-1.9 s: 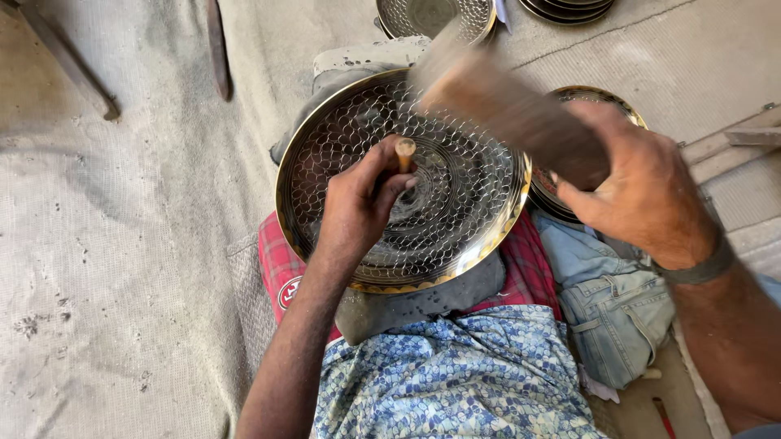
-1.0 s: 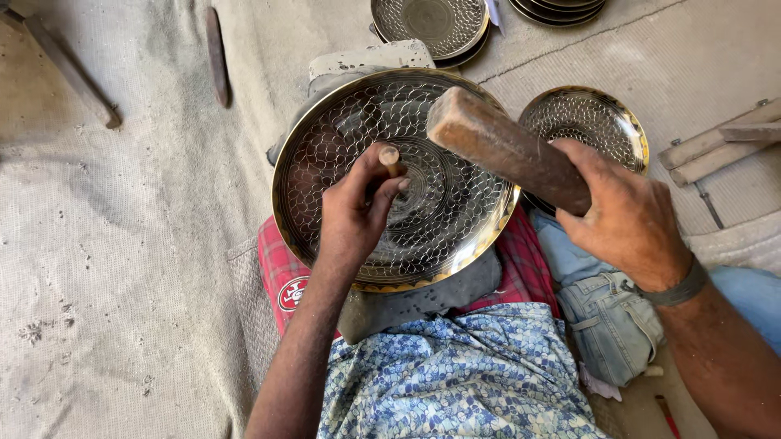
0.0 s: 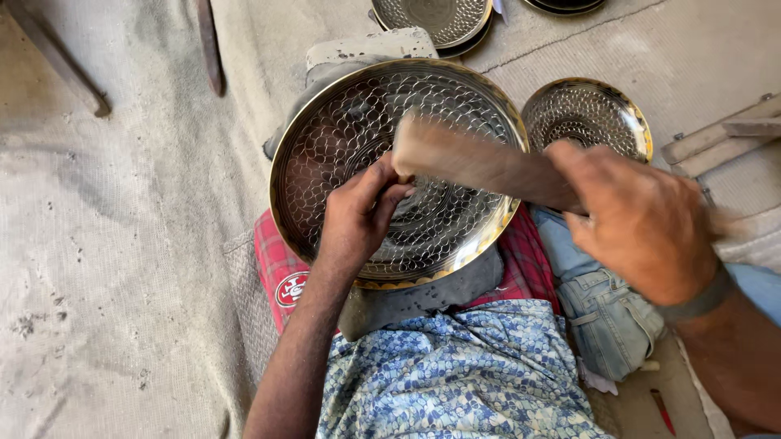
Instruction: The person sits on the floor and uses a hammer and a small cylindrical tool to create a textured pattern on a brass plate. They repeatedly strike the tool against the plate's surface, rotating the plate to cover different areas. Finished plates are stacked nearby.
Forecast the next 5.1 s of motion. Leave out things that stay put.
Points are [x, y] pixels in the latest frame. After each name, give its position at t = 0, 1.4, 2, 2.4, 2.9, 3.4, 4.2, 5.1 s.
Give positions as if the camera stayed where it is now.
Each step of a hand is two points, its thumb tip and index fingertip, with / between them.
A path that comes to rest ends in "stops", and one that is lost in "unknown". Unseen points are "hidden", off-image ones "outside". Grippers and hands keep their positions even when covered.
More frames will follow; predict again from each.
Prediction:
wooden mallet stick: [561, 185] [572, 209] [589, 237] [541, 229] [541, 232] [588, 229] [536, 235] [582, 227]
small orange-handled chisel: [404, 178] [401, 146] [455, 175] [457, 193] [454, 185] [449, 187] [446, 198] [439, 190]
left hand: [408, 188]/[401, 152] [409, 172]/[404, 131] [447, 182]/[481, 162] [448, 199]/[486, 183] [445, 180]/[479, 171] [440, 194]/[471, 174] [434, 202]/[469, 189] [425, 195]/[463, 174]
right hand: [556, 210]/[558, 144] [541, 234]/[572, 187] [542, 232]/[570, 222] [524, 217]/[553, 195] [523, 242]/[554, 200] [541, 222]/[566, 204] [525, 245]/[550, 211] [551, 231]/[583, 206]

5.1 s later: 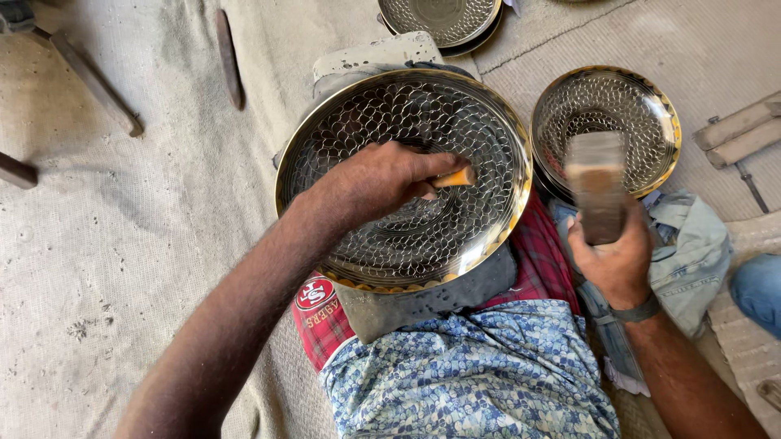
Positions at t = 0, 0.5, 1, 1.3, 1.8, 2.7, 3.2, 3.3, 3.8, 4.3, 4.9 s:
wooden mallet stick: [600, 210] [586, 220] [585, 215] [599, 217] [545, 222] [579, 206] [570, 167] [575, 168] [554, 181] [584, 176] [552, 188]
small orange-handled chisel: [447, 179] [448, 193] [438, 184] [440, 194] [439, 195] [436, 146] [445, 150] [446, 150] [444, 151] [437, 155] [439, 172]
left hand: [433, 185]/[470, 162] [440, 202]/[475, 181] [430, 192]/[458, 171] [428, 194]/[461, 178] [431, 198]/[462, 182] [438, 168]/[450, 118] [439, 165]/[459, 125] [442, 170]/[458, 128] [437, 162]/[451, 139] [434, 179]/[447, 138] [434, 186]/[447, 155]
right hand: [568, 215]/[602, 187] [549, 228]/[578, 192] [554, 226]/[588, 190] [554, 216]/[573, 203] [545, 235]/[570, 194] [569, 230]/[598, 188] [566, 194]/[590, 145] [565, 200]/[584, 142] [561, 212]/[579, 158] [560, 206]/[582, 164] [555, 210]/[576, 160]

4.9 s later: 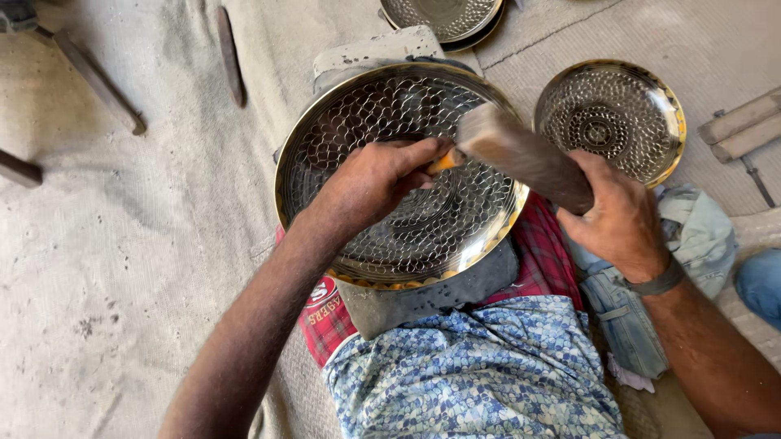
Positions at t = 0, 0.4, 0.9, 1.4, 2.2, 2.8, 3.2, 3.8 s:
wooden mallet stick: [555, 178] [583, 176] [558, 171] [576, 180] [555, 189] [567, 171] [488, 96] [522, 141]
small orange-handled chisel: [441, 163] [428, 158] [438, 173] [439, 178] [433, 182] [367, 173] [363, 174] [364, 198]
left hand: [436, 178]/[448, 146] [430, 177]/[440, 131] [433, 191]/[445, 162] [432, 195]/[449, 163] [431, 199]/[444, 168] [385, 175]/[358, 157] [379, 178]/[355, 161] [380, 181]/[365, 174]
right hand: [559, 200]/[580, 148] [561, 209]/[580, 163] [561, 196]/[572, 166] [557, 205]/[579, 160] [548, 216]/[567, 173] [556, 205]/[572, 135] [507, 138]/[460, 66] [508, 167]/[437, 107]

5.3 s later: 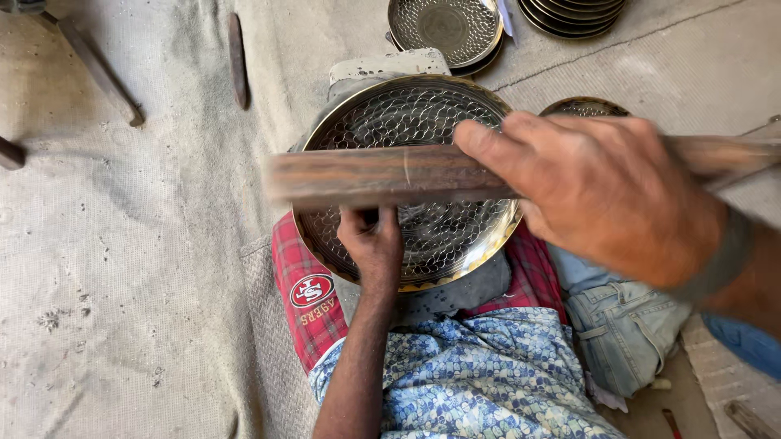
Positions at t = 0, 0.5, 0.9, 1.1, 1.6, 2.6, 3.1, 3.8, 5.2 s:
wooden mallet stick: [531, 168] [552, 167] [550, 171] [534, 183] [543, 182] [556, 184] [566, 213] [561, 200] [554, 217]
small orange-handled chisel: [370, 213] [375, 199] [377, 213] [377, 224] [380, 207] [359, 184] [410, 171] [435, 179] [446, 193]
left hand: [387, 195]/[374, 193] [396, 195]/[371, 174] [396, 206]/[385, 205] [395, 204]/[384, 203] [402, 205]/[365, 187] [382, 189]/[359, 176] [421, 188]/[406, 154] [441, 195]/[443, 151] [447, 210]/[456, 173]
right hand: [502, 197]/[451, 130] [552, 179]/[514, 133] [520, 185]/[481, 135] [522, 205]/[490, 151] [547, 211]/[529, 142] [570, 220]/[570, 156] [575, 234]/[592, 180] [569, 235]/[583, 178] [563, 238]/[583, 201]

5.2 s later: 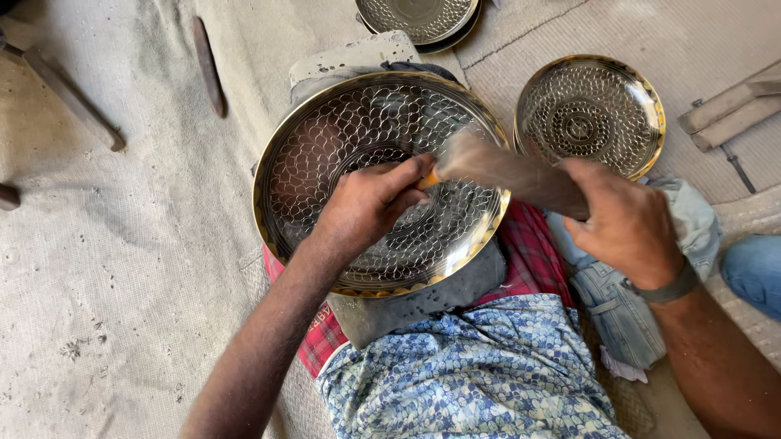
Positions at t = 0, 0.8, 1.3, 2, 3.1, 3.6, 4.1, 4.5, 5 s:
wooden mallet stick: [549, 189] [540, 217] [581, 219] [560, 200] [578, 166] [533, 173] [589, 141] [561, 121] [524, 142]
small orange-handled chisel: [427, 180] [441, 194] [443, 205] [434, 167] [421, 164] [404, 159] [407, 162] [391, 159] [375, 173]
left hand: [430, 198]/[435, 158] [435, 205]/[462, 178] [439, 212]/[468, 192] [426, 175]/[457, 154] [411, 170]/[441, 147] [403, 176]/[416, 138] [403, 183]/[416, 146] [393, 182]/[397, 138] [385, 187]/[375, 159]
right hand: [561, 210]/[579, 168] [539, 230]/[561, 191] [543, 233]/[565, 194] [541, 214]/[572, 170] [541, 203]/[559, 175] [544, 205]/[556, 151] [541, 185]/[564, 154] [537, 166]/[551, 110] [529, 167]/[521, 108]

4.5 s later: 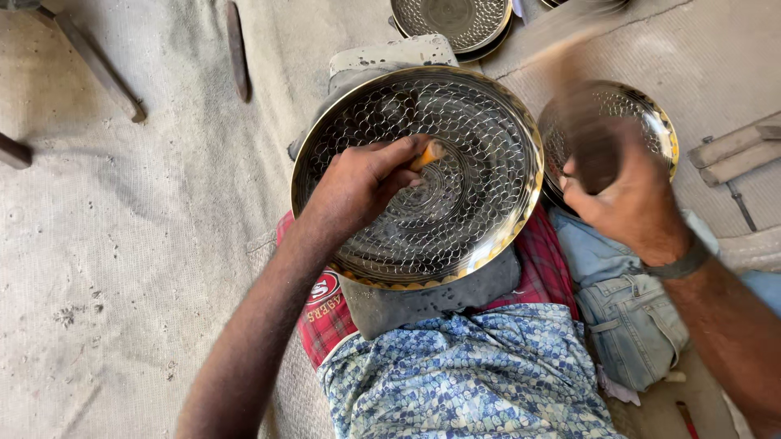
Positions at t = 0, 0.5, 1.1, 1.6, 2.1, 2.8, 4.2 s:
wooden mallet stick: [588, 140] [551, 156] [564, 140] [520, 144] [559, 151] [502, 201] [591, 140]
small orange-handled chisel: [422, 159] [402, 171] [394, 175] [383, 181] [380, 202] hidden [371, 176]
left hand: [421, 181]/[430, 139] [411, 186]/[404, 157] [403, 186]/[388, 165] [396, 193]/[380, 174] [397, 199]/[386, 190] [406, 222]/[375, 204] [398, 172]/[366, 164]
right hand: [560, 181]/[580, 129] [553, 181]/[553, 123] [568, 163]/[542, 104] [530, 167]/[498, 114] [548, 156]/[492, 115] [498, 192]/[456, 162] [586, 162]/[544, 96]

